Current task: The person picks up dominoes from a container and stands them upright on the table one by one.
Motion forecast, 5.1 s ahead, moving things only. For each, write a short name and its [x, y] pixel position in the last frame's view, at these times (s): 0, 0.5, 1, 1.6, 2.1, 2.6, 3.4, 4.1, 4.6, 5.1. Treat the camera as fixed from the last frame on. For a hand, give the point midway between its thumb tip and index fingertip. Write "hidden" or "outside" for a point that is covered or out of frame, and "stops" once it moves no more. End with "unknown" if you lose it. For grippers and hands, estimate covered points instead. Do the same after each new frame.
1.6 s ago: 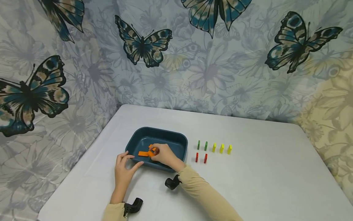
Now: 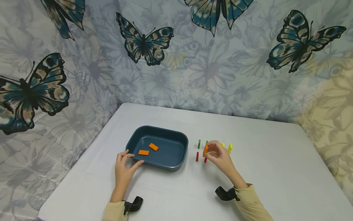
orange domino: [205, 150] [214, 156] stops
right hand: [212, 150] [220, 157] [221, 159] [221, 159] [220, 159] [216, 152] [173, 132] [157, 145] [158, 152] [163, 152]

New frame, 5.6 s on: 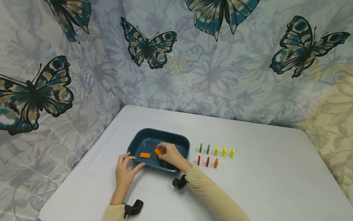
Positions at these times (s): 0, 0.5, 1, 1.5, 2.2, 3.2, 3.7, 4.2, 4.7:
orange domino: [158, 152] [174, 144] [198, 147] [223, 153] [226, 164] stops
right hand: [162, 153] [179, 144] [203, 147] [228, 154] [233, 165] [230, 164] [230, 157] [187, 139] [154, 145]

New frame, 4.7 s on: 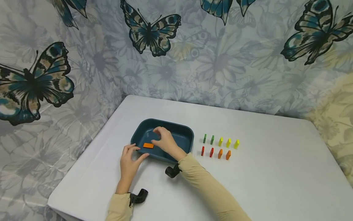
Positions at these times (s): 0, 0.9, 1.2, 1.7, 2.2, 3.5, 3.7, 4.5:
orange domino: [148, 145] [149, 145] [148, 146] [151, 147] [156, 145] [176, 143] [182, 144] [224, 144]
right hand: [157, 136] [155, 146] [152, 151] [155, 147] [160, 146] [180, 144] [187, 145] [229, 144]

